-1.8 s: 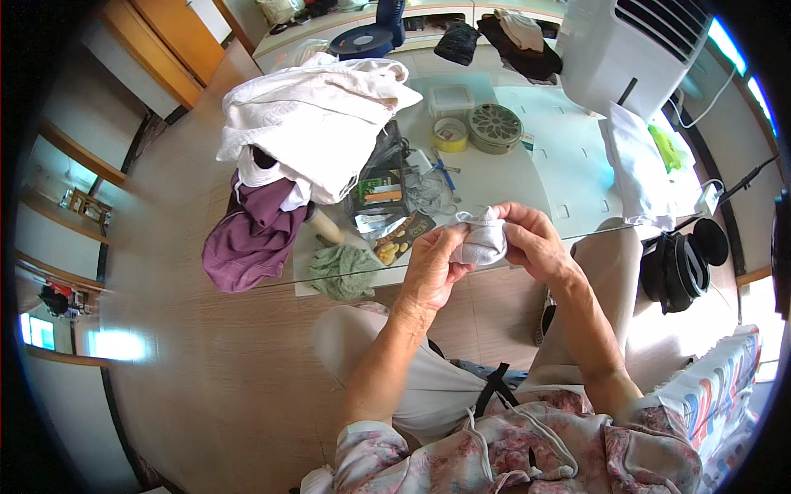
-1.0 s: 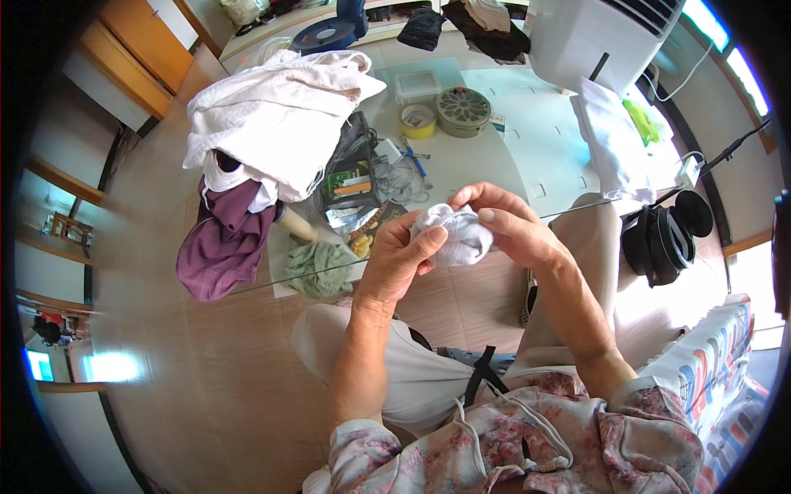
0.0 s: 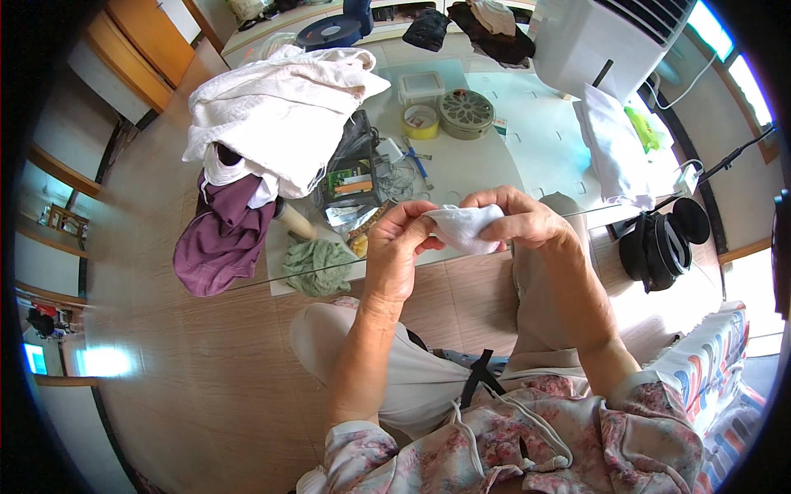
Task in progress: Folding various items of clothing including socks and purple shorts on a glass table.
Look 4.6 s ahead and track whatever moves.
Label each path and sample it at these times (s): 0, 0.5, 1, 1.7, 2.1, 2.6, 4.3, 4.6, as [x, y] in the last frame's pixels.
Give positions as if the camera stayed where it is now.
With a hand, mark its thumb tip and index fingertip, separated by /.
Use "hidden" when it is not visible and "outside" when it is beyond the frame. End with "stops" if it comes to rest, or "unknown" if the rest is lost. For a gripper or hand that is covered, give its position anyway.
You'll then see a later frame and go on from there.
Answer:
rolled white socks: [467, 228] [457, 199] [361, 179] [299, 456] [333, 474] [330, 475] [310, 486] [310, 486]
left hand: [424, 215]/[428, 207] [452, 213]/[437, 182] [352, 193]/[345, 185] outside/[283, 490] outside outside unknown
right hand: [487, 238]/[457, 226] [479, 224]/[452, 201] [425, 183]/[410, 162] [414, 184]/[396, 175] stops

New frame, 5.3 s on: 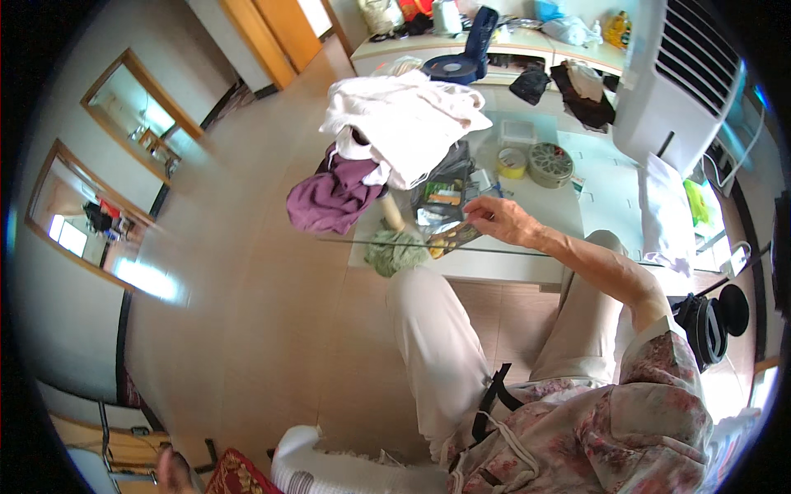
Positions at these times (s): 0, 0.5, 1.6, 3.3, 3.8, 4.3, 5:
large white garment: [408, 120] [413, 113] [568, 223] [558, 177] stops
purple shorts with white lining: [334, 194] [334, 194] [364, 164] [389, 215] [379, 252] [352, 271] [425, 285]
left hand: [176, 469]/[164, 451] [411, 263]/[411, 251] [371, 202]/[367, 193] [309, 275]/[302, 271] [294, 303]/[302, 274] [280, 276]/[299, 251] [522, 341]/[530, 331]
right hand: [477, 221]/[468, 210] [369, 160]/[381, 111] [683, 204]/[669, 193] [400, 153]/[392, 148] [387, 153]/[380, 159] [382, 275]/[368, 271] [405, 393]/[404, 389]

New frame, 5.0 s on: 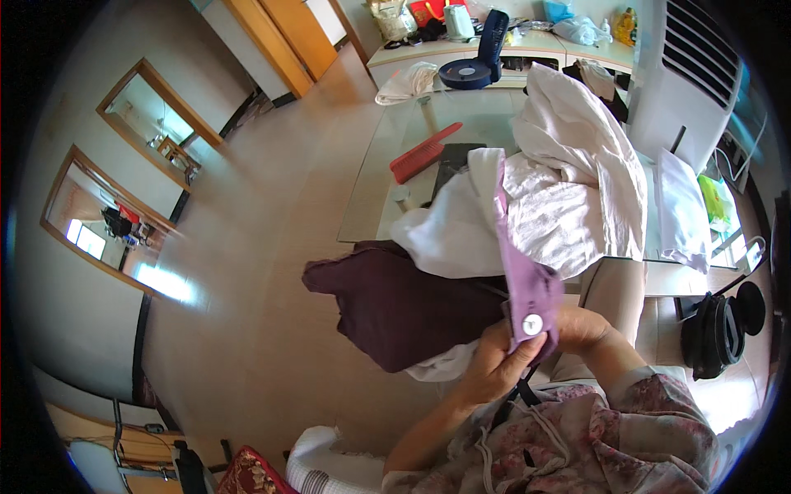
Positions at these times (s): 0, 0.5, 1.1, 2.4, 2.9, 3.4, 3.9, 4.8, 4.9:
purple shorts with white lining: [445, 284] [458, 300] [438, 292] [394, 182] [438, 187] [438, 170] [413, 170] [422, 255] [432, 268]
left hand: [540, 336]/[547, 327] [572, 343]/[578, 336] [388, 367]/[398, 327] [245, 163]/[259, 173] [501, 257]/[479, 229] [415, 206]/[384, 195] [300, 211]/[313, 205] [484, 304]/[480, 255] [492, 322]/[484, 274]
right hand: [424, 392]/[423, 388] [433, 420]/[424, 416] [444, 400]/[429, 395] [549, 86]/[547, 90] [548, 135]/[541, 138] [566, 152]/[562, 162] [565, 125]/[568, 129] [501, 233]/[456, 203] [534, 228]/[499, 210]

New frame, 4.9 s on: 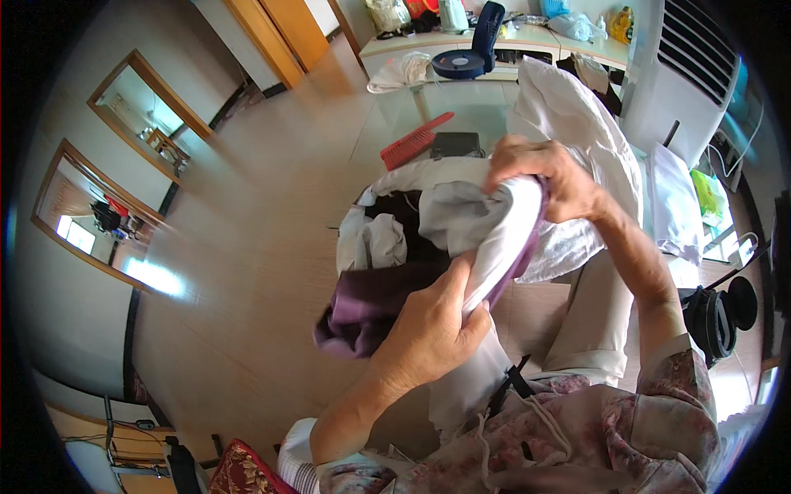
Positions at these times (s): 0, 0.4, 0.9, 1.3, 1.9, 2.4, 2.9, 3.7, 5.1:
purple shorts with white lining: [426, 249] [449, 269] [456, 284] [436, 289] [450, 292] [441, 291] [438, 291] [446, 290] [444, 301]
left hand: [489, 306]/[480, 256] [474, 357]/[477, 317] [383, 277]/[377, 265] [353, 265]/[351, 240] [390, 291]/[384, 270] [365, 242]/[368, 233] [335, 237]/[356, 224] [338, 236]/[359, 226] [367, 266]/[366, 247]
right hand: [530, 211]/[495, 192] [578, 249]/[565, 243] [582, 251]/[559, 256] [554, 285]/[510, 278] [451, 210]/[419, 203] [426, 232]/[419, 185] [429, 219]/[423, 199] [420, 266]/[409, 250] [421, 265]/[418, 254]

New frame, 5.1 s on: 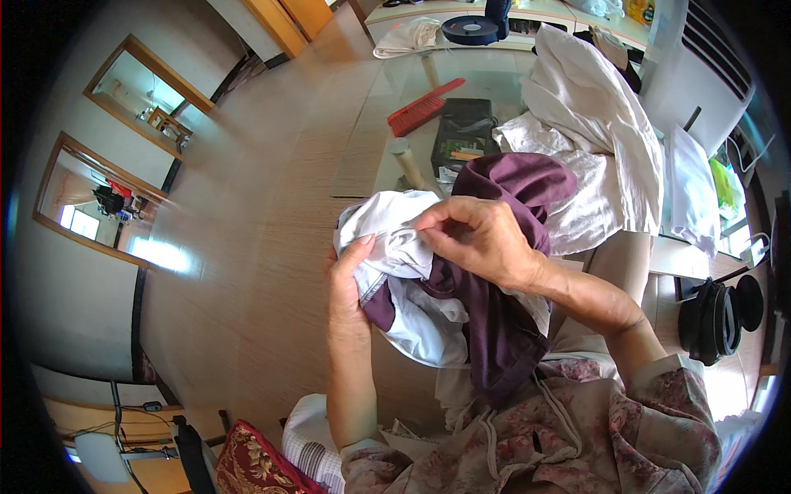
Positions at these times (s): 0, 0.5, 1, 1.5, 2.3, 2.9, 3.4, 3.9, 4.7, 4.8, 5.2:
purple shorts with white lining: [455, 278] [466, 278] [458, 283] [469, 280] [473, 271] [454, 275] [472, 265] [477, 270] [470, 269] [467, 269] [461, 285]
left hand: [371, 238]/[371, 218] [393, 233]/[388, 219] [402, 237]/[396, 221] [429, 249]/[416, 231] [425, 254]/[412, 238] [344, 249]/[364, 239] [343, 244]/[355, 238] [426, 262]/[407, 214] [430, 247]/[424, 242] [432, 251]/[426, 246] [446, 253]/[437, 239]
right hand: [431, 238]/[428, 226] [459, 261]/[444, 253] [445, 273]/[446, 257] [453, 285]/[446, 278] [442, 293]/[443, 285] [499, 253]/[494, 243] [558, 232]/[559, 220] [488, 253]/[467, 249] [461, 244]/[456, 229] [462, 247]/[457, 225] [468, 250]/[460, 224]

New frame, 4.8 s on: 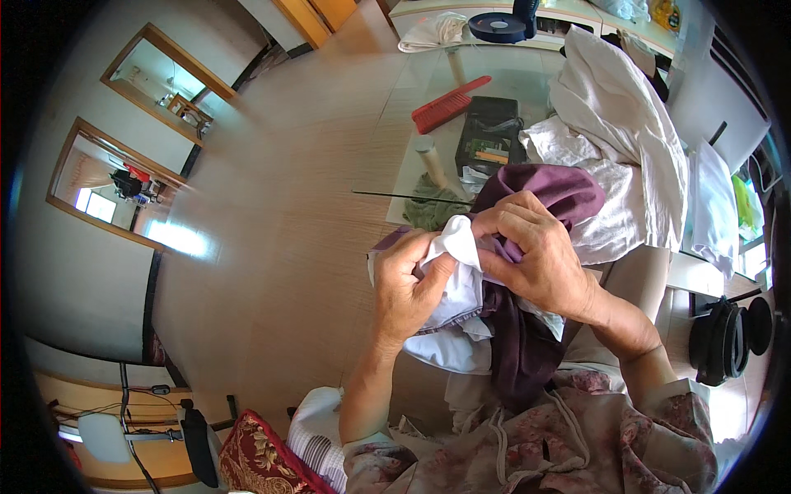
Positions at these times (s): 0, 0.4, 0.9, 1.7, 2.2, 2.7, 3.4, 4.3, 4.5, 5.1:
purple shorts with white lining: [488, 278] [481, 293] [481, 295] [478, 298] [507, 284] [492, 264] [481, 280] [494, 232] [487, 225] [395, 198]
left hand: [455, 257]/[449, 251] [468, 260]/[460, 246] [483, 271]/[475, 248] [490, 277]/[480, 266] [465, 239]/[461, 220] [361, 148]/[380, 168] [412, 333]/[401, 308] [382, 321]/[358, 301] [428, 373]/[418, 334] [185, 266]/[176, 258]
right hand: [485, 255]/[482, 233] [491, 258]/[484, 230] [497, 248]/[488, 241] [532, 216]/[528, 220] [494, 202]/[486, 194] [471, 153]/[456, 129] [522, 273]/[520, 263] [467, 53]/[476, 96] [406, 19]/[411, 37] [472, 74]/[447, 43]

